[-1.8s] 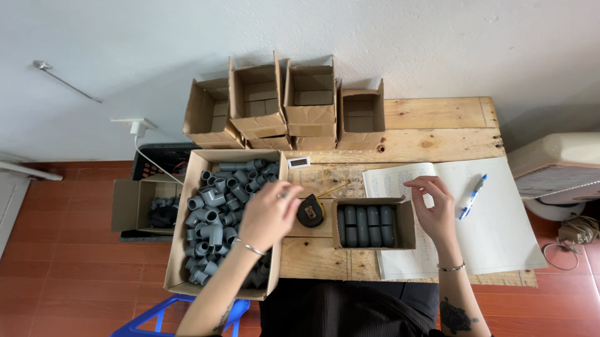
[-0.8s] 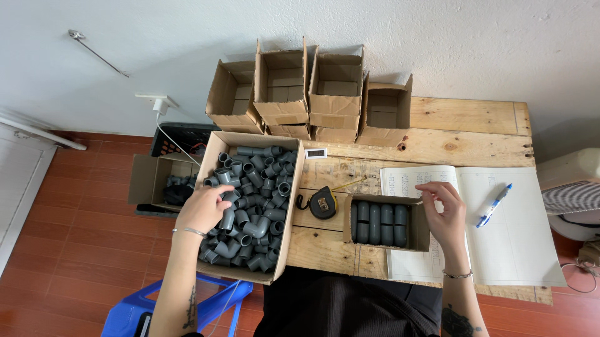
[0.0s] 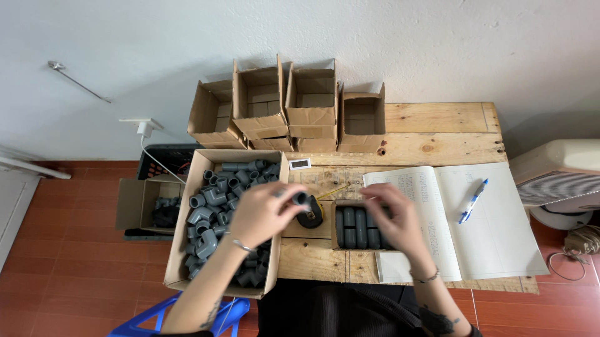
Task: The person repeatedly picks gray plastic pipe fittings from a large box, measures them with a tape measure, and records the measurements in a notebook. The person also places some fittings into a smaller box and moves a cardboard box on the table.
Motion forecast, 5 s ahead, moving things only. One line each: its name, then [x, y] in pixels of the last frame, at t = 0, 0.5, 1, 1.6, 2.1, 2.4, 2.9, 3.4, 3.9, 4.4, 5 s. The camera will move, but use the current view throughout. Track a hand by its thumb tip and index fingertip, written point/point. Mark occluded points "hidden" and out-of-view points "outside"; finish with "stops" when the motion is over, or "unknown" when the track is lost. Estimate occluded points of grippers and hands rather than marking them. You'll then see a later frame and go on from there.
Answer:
small cardboard box packed with gray fittings: [364, 226] [364, 226] [364, 226] [371, 224] [370, 223] [367, 224] [363, 226] [377, 212] [483, 126] [482, 115] [485, 116]
gray plastic elbow fitting: [299, 198] [358, 201] [248, 199] hidden hidden hidden hidden hidden hidden hidden hidden
left hand: [302, 205]/[305, 192] [356, 208]/[365, 193] [261, 205]/[246, 207] [335, 238]/[333, 225] [353, 247]/[351, 227] [345, 230]/[359, 211] [344, 237]/[354, 217] [336, 218]/[345, 201] [333, 215]/[340, 203] [331, 216]/[339, 205] [331, 220]/[335, 211]
right hand: [366, 200]/[360, 192] [358, 207]/[358, 185] [399, 196]/[395, 189] [398, 207]/[392, 203] [389, 208]/[382, 197] [381, 237]/[385, 226] [368, 256]/[351, 222] [373, 239]/[363, 205] [467, 130]/[497, 109] [463, 118]/[493, 99] [381, 110]/[388, 100]

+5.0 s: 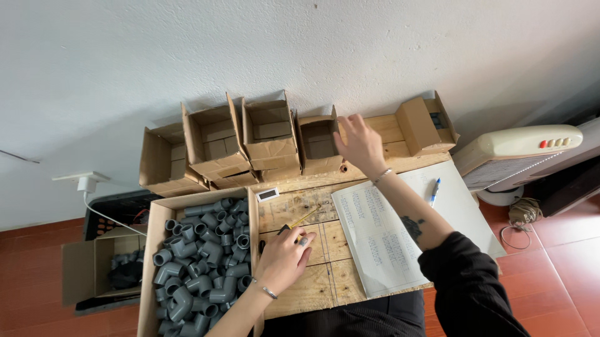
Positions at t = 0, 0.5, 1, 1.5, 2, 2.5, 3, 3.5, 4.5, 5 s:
small empty cardboard box: [319, 141] [350, 133] [352, 234] [338, 240] [329, 242] [332, 237] stops
gray plastic elbow fitting: [224, 292] [224, 292] [224, 292] [224, 292] [224, 292] [224, 292] [224, 292] [228, 285] [330, 210] [332, 213]
left hand: [308, 249]/[310, 239] [306, 244]/[311, 233] [311, 241]/[316, 235] [328, 263]/[324, 247] [329, 290]/[315, 238] [336, 283]/[315, 251] [283, 242]/[281, 230] [234, 297]/[232, 270] [296, 258]/[293, 234] [287, 242]/[285, 214]
right hand: [335, 133]/[340, 122] [380, 125]/[370, 106] [349, 205]/[341, 196] [334, 255]/[331, 240] [344, 266]/[335, 215] [336, 273]/[323, 222] [324, 244]/[317, 227] [326, 240]/[318, 229] [333, 221]/[329, 202] [327, 225]/[335, 207]

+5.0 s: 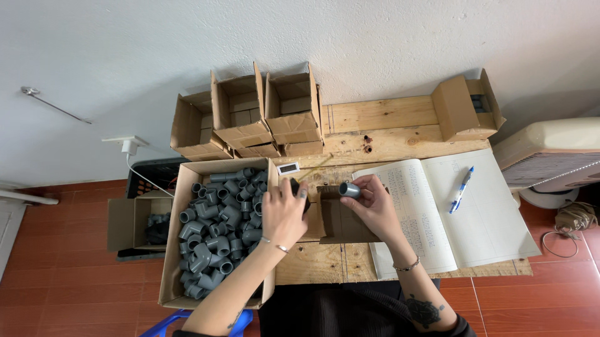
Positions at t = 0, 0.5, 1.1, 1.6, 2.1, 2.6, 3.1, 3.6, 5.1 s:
black and yellow tape measure: [299, 196] [313, 217] [314, 223] [314, 223] [314, 223] [315, 222] [319, 226] stops
gray plastic elbow fitting: [350, 190] [356, 182] [357, 183] [356, 183] [356, 184] [357, 183] [361, 180] stops
left hand: [302, 215]/[302, 187] [318, 236]/[321, 201] [319, 240]/[325, 207] [319, 240]/[324, 207] [318, 240]/[324, 207] [318, 241]/[326, 206] [323, 246]/[329, 208] stops
right hand: [343, 201]/[353, 185] [352, 188]/[359, 171] [352, 190]/[354, 174] [352, 190]/[354, 175] [351, 190]/[354, 175] [352, 190]/[354, 174] [359, 186]/[356, 177] [359, 185]/[355, 179] [366, 181]/[359, 174]

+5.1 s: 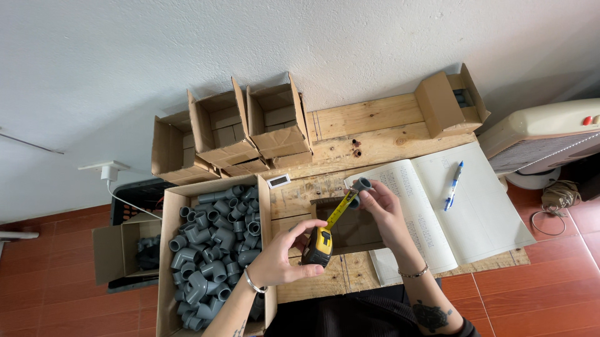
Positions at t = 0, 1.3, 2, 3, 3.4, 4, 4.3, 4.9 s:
gray plastic elbow fitting: [359, 189] [360, 190] [360, 190] [344, 196] stops

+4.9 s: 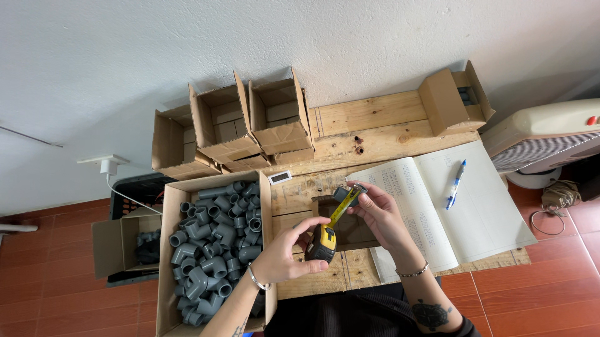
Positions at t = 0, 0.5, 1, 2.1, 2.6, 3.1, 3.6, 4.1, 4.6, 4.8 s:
gray plastic elbow fitting: [346, 195] [346, 195] [353, 189] [352, 188] [353, 188] [353, 188] [354, 189] [359, 194] stops
right hand: [360, 197]/[349, 186] [361, 197]/[350, 186] [355, 201]/[362, 190] [353, 201]/[359, 190] [353, 200]/[360, 191] [354, 200]/[359, 191] [364, 194]/[358, 187] [372, 189]/[357, 186] stops

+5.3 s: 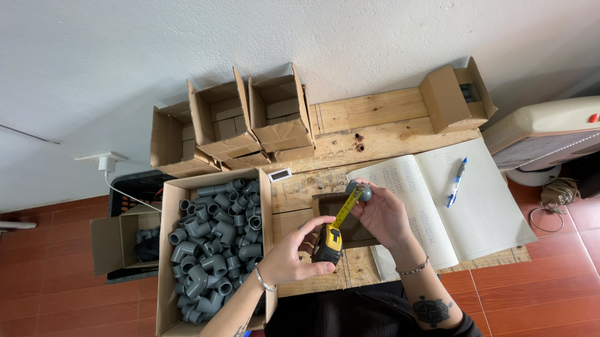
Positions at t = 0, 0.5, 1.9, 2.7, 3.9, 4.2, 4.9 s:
black and yellow tape measure: [328, 244] [327, 244] [326, 241] [326, 242] [324, 240] [293, 211] [301, 227]
gray plastic elbow fitting: [360, 192] [359, 192] [349, 183] [349, 182] [350, 181] [352, 185] [340, 209]
left hand: [334, 268]/[336, 221] [334, 267]/[336, 221] [334, 264]/[334, 217] [333, 264]/[333, 217] [331, 265]/[330, 216] [309, 224]/[295, 190] [304, 227]/[305, 203]
right hand: [372, 187]/[356, 184] [371, 186]/[356, 183] [363, 192]/[354, 179] [362, 192]/[355, 179] [364, 192]/[356, 179] [370, 192]/[359, 179] [350, 205]/[336, 197]

